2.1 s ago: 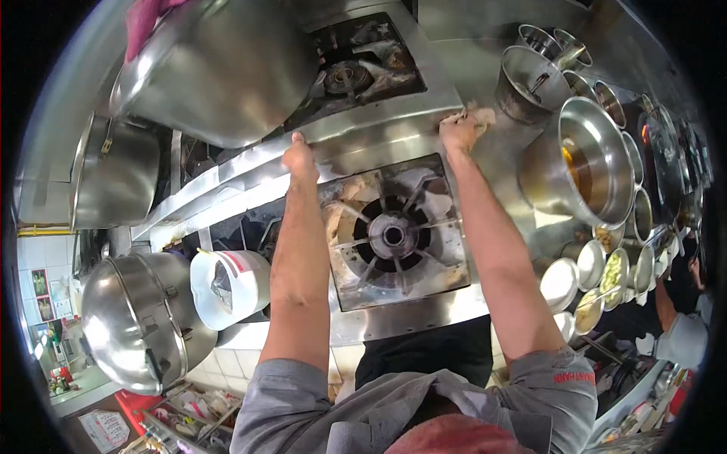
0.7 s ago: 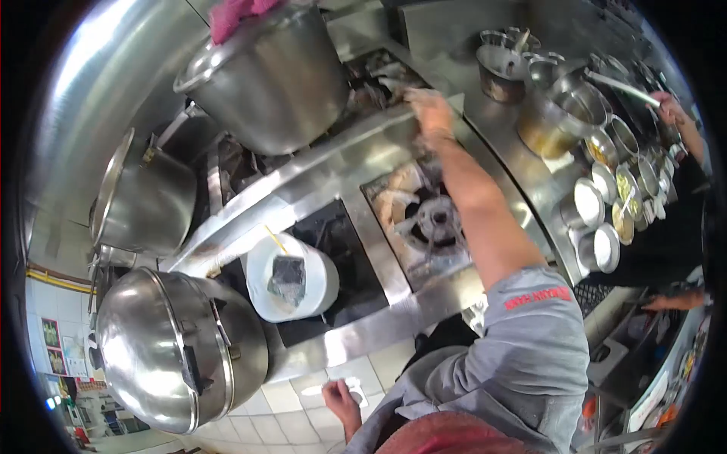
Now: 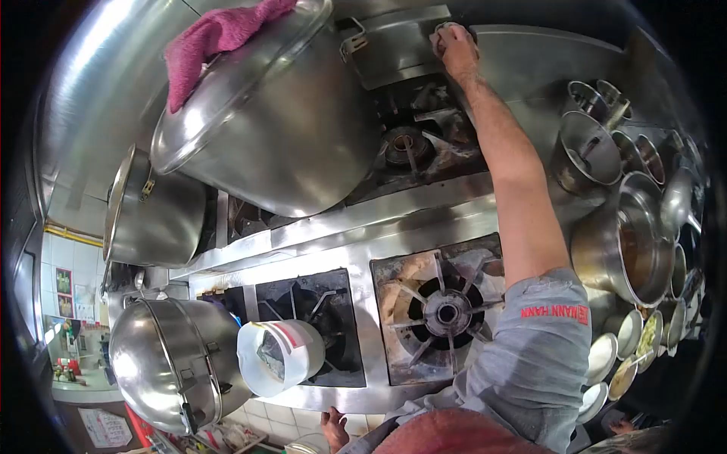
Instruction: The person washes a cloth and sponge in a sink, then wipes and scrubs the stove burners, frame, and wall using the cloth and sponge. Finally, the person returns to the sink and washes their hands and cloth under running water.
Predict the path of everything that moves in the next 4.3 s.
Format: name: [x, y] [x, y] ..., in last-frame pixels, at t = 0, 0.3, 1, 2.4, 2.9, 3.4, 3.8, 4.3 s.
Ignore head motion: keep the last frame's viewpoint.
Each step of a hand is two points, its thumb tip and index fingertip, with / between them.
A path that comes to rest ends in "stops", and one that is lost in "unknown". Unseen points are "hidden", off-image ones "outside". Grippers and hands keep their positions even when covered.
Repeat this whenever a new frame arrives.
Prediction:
beige cleaning cloth: [445, 34] [455, 85] [315, 275] [500, 375] [500, 202] [362, 399] [360, 425] [274, 443]
white plastic bucket with scouring pad: [281, 355] [281, 355] [281, 355] [281, 355] [281, 355] [279, 362] [285, 419] [229, 449]
left hand: [331, 407]/[333, 406] [331, 408]/[334, 410] [338, 423]/[341, 419] [337, 425]/[335, 426] [293, 396]/[263, 387] [301, 404]/[294, 405] outside outside
right hand: [447, 48]/[441, 35] [461, 93]/[462, 92] [329, 281]/[324, 276] [487, 388]/[492, 384] [495, 196]/[496, 189] [363, 388]/[352, 380] [354, 419]/[343, 411] [264, 438]/[264, 437]

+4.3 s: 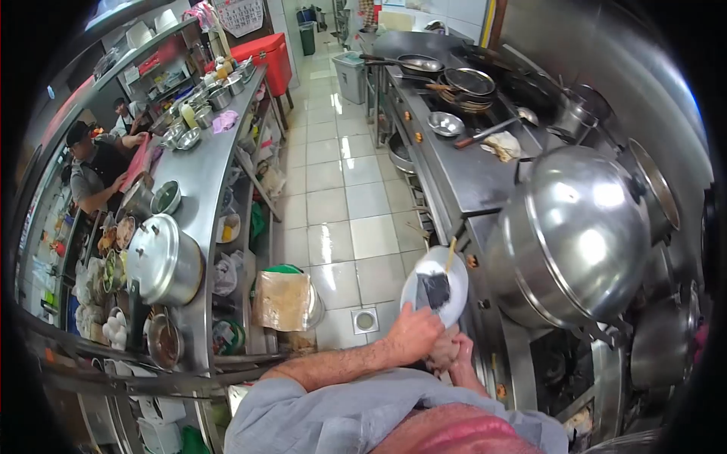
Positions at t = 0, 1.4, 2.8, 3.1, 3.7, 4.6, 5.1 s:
beige cleaning cloth: [444, 350] [328, 86] [376, 25] [390, 25] [418, 28] [423, 46] [423, 51]
white plastic bucket with scouring pad: [435, 289] [321, 62] [385, 30] stops
left hand: [432, 337]/[431, 334] [320, 63]/[317, 63] [379, 26]/[379, 24] [390, 27]/[393, 24] [443, 48]/[449, 47] [428, 47]/[432, 50] [428, 46]/[430, 48]
right hand: [454, 338]/[441, 329] [334, 80]/[328, 82] [375, 22]/[384, 23] [407, 32]/[412, 35] [422, 21]/[425, 23] [432, 38]/[433, 38] [429, 51]/[429, 52]

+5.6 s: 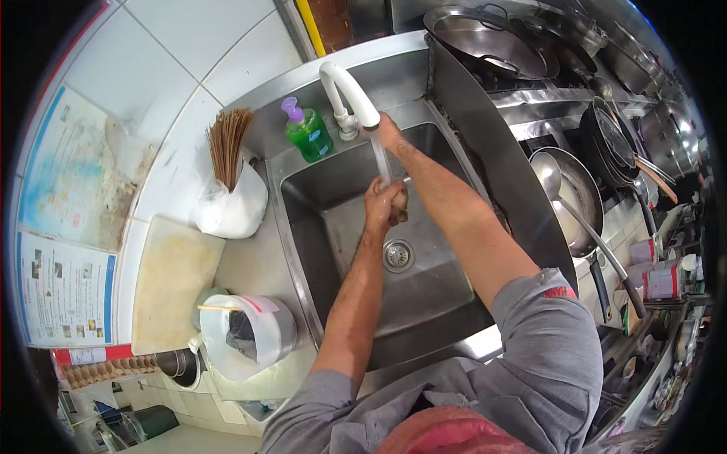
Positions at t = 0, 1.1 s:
right hand: [361, 124]/[362, 110] [393, 209]/[398, 191]

